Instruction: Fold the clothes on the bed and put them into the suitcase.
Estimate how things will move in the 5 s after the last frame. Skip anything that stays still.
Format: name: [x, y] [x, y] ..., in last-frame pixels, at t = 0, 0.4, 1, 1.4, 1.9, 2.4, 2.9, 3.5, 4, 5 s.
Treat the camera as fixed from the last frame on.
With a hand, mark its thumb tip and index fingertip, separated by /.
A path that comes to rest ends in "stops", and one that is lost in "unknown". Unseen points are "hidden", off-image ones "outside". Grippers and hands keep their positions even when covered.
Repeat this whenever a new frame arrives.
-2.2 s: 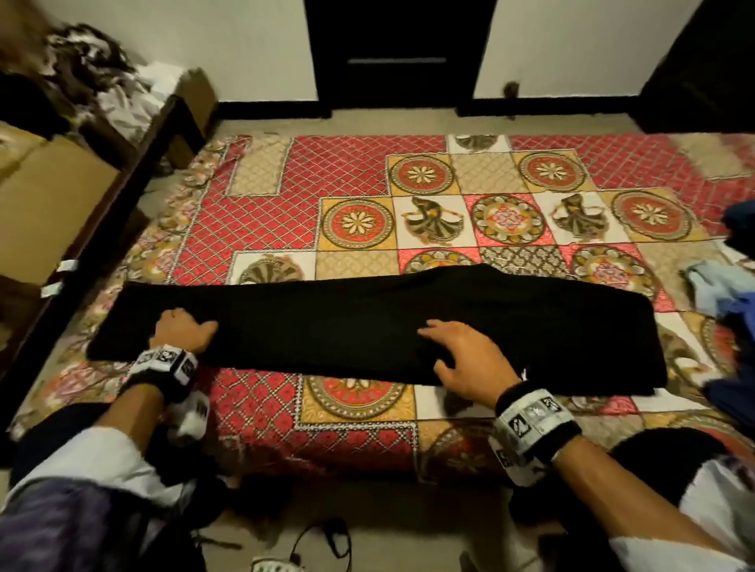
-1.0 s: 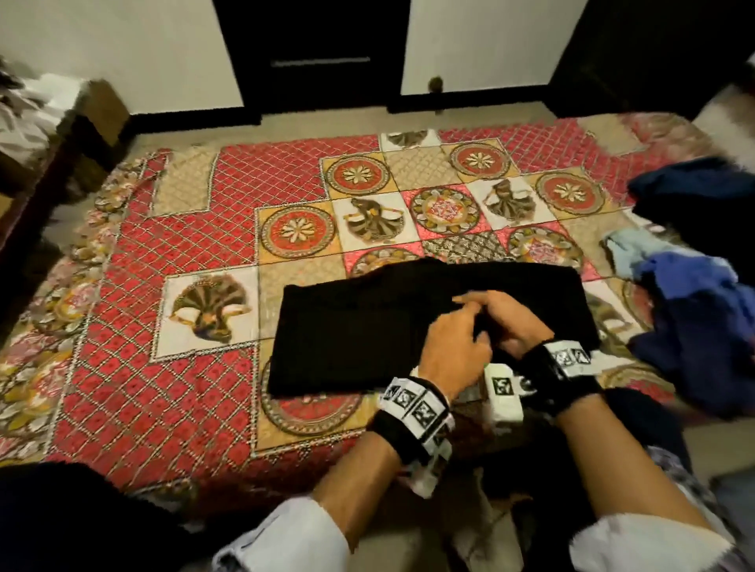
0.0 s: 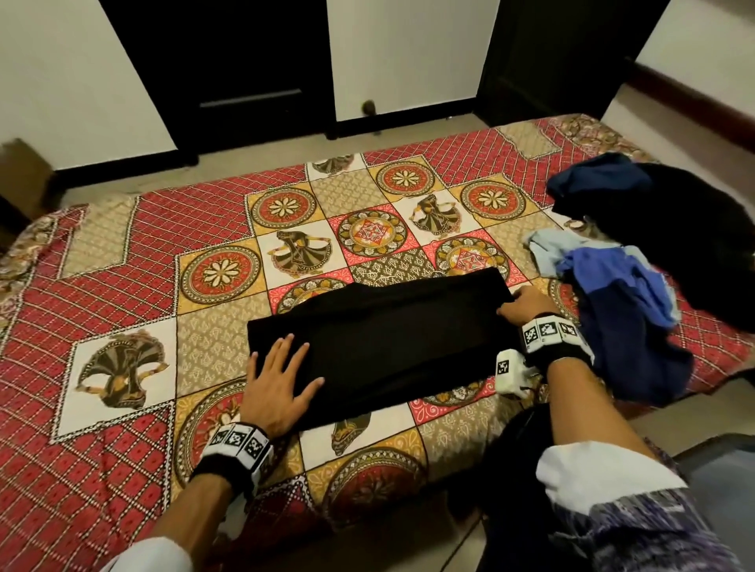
black trousers: [387, 342] [377, 345] [377, 349] [375, 349] [365, 346] [278, 312] [499, 307] outside outside outside
left hand: [319, 376]/[306, 342] [312, 373]/[289, 339] [281, 367]/[270, 371] [272, 367]/[272, 363] [261, 356]/[259, 344] [86, 301]/[97, 283] [113, 224]/[140, 183] outside outside [657, 567]/[626, 513]
right hand: [498, 309]/[510, 306] [476, 333]/[497, 306] [476, 306]/[493, 315] [473, 313]/[490, 320] [471, 315]/[484, 317] [439, 258]/[429, 258] outside unknown

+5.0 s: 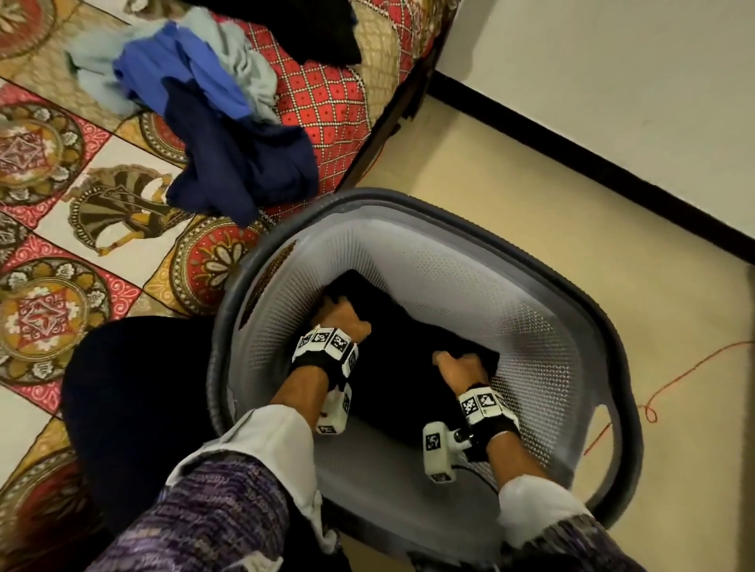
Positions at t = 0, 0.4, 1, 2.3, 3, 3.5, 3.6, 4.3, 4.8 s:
black trousers: [399, 366] [398, 374] [330, 341] hidden hidden hidden hidden hidden hidden
grey, blue and navy polo shirt: [201, 106] [201, 106] [180, 95] hidden hidden hidden hidden hidden hidden
left hand: [361, 327]/[340, 300] [377, 313]/[364, 311] [224, 142]/[205, 147] unknown
right hand: [431, 356]/[450, 364] [415, 335]/[415, 341] [207, 112]/[213, 102] unknown

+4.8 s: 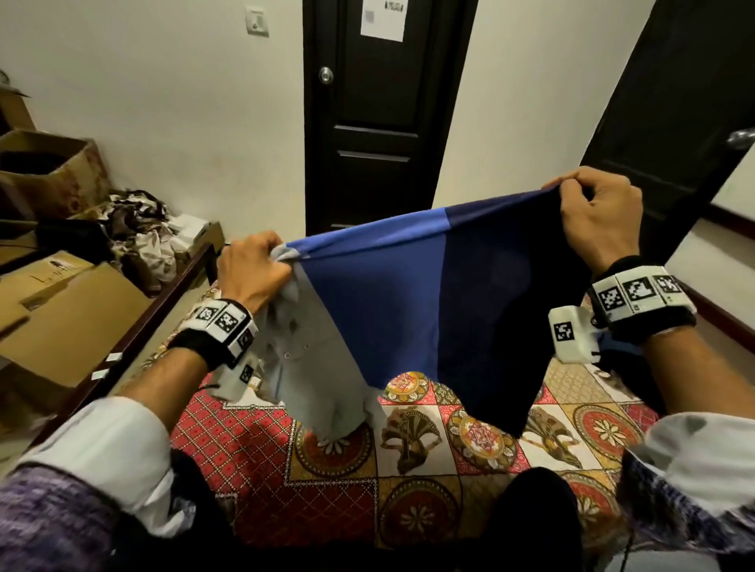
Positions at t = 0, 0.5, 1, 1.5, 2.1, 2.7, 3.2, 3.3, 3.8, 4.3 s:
grey, blue and navy polo shirt: [395, 307] [367, 304] [346, 291] [351, 185] [367, 385] [367, 389] [364, 388] [365, 389] stops
left hand: [284, 258]/[278, 258] [230, 250]/[237, 249] [222, 252]/[230, 229] [194, 120]/[197, 110] [266, 435]/[252, 442] [268, 420]/[261, 424] [262, 462]/[244, 456] [253, 464]/[244, 454] [268, 382]/[248, 393] [235, 389]/[227, 387]
right hand: [575, 179]/[549, 184] [552, 202]/[531, 192] [496, 225]/[492, 228] [519, 131]/[514, 121] [498, 436]/[494, 441] [484, 451]/[498, 437] [500, 459]/[507, 452] [494, 461]/[503, 454] [462, 415]/[458, 394] [455, 421]/[458, 389]

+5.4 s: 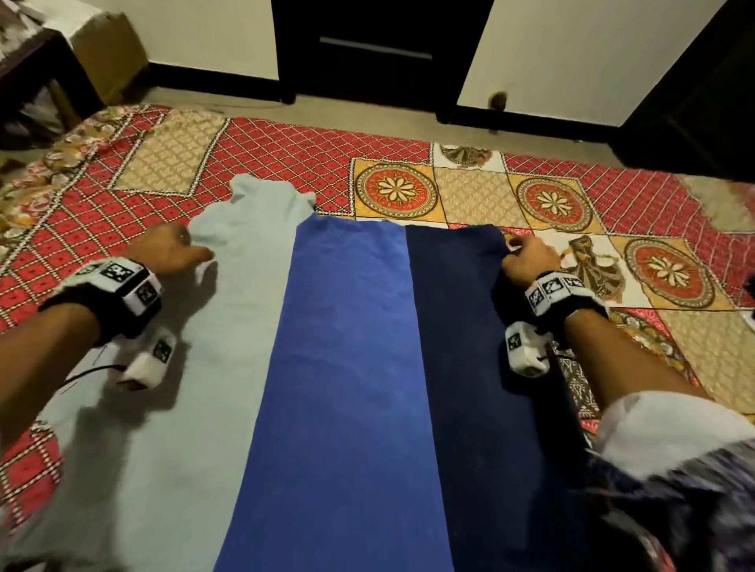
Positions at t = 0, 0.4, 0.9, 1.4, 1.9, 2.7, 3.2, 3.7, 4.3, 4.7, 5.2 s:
grey, blue and navy polo shirt: [342, 395] [346, 375] [343, 376] [343, 375] [344, 378] [351, 507] [346, 540] [326, 529] [315, 556] [330, 529] [337, 486]
left hand: [219, 255]/[191, 249] [191, 239]/[180, 243] [180, 225]/[166, 218] [313, 244]/[336, 213] [292, 226]/[281, 209] outside outside outside/[216, 469] [19, 524]/outside outside [72, 451]/[90, 396]
right hand: [509, 261]/[511, 248] [500, 249]/[494, 234] [515, 243]/[515, 238] [516, 230]/[514, 223] [552, 227]/[560, 222] [686, 567]/[704, 546] outside outside/[364, 516] outside outside outside/[283, 560]

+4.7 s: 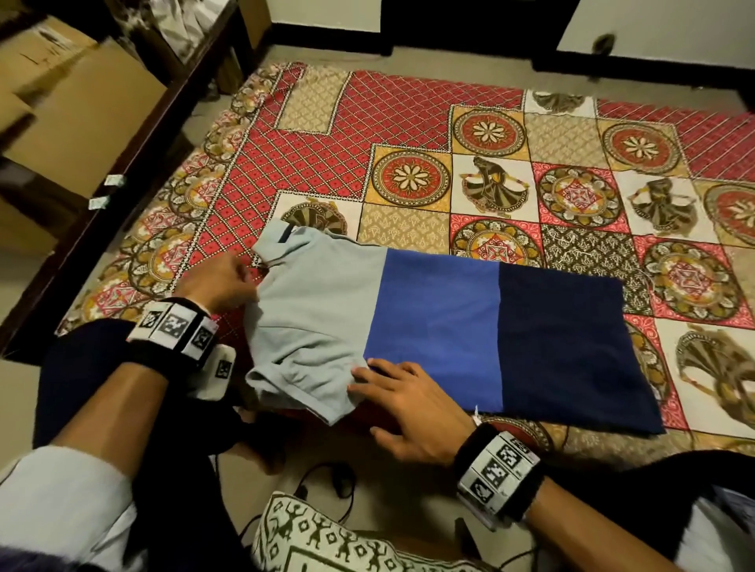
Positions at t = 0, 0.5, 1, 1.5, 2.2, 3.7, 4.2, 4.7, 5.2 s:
grey, blue and navy polo shirt: [434, 327] [435, 317] [435, 327] [435, 329] [436, 305] [433, 295] [434, 297] [432, 299] [429, 302]
left hand: [253, 298]/[249, 290] [287, 276]/[290, 250] [311, 239]/[301, 241] [352, 243]/[334, 247] [344, 220]/[336, 220] [312, 212]/[307, 213] [317, 222]/[313, 222] [324, 226]/[303, 222] [312, 278]/[313, 280]
right hand: [375, 434]/[350, 388] [418, 365]/[407, 338] [572, 307]/[573, 267] [584, 293]/[579, 270] [603, 277]/[595, 272] [436, 369]/[433, 326] [435, 370]/[434, 326] [421, 379]/[413, 333] [357, 397]/[335, 367]

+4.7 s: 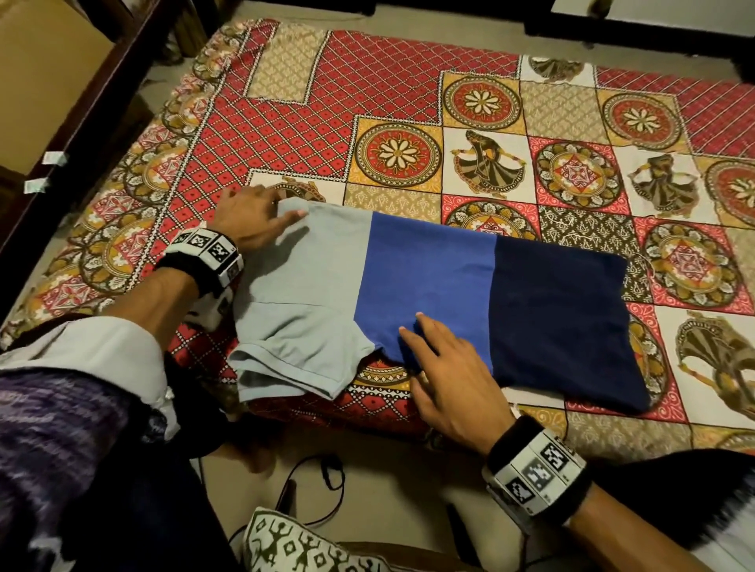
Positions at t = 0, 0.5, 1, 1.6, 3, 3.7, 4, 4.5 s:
grey, blue and navy polo shirt: [425, 290] [422, 295] [433, 287] [437, 290] [425, 291] [422, 291] [420, 290] [439, 279]
left hand: [303, 210]/[280, 205] [291, 269]/[293, 271] [307, 251]/[289, 278] [279, 263]/[267, 263] [309, 283]/[277, 290] [269, 292]/[282, 285] [264, 301]/[266, 302] [281, 253]/[284, 252]
right hand: [414, 380]/[405, 330] [344, 401]/[320, 369] [382, 269]/[372, 269] [399, 330]/[402, 296] [357, 308]/[362, 315] [357, 345]/[341, 334] [337, 377]/[315, 373] [410, 291]/[409, 271]

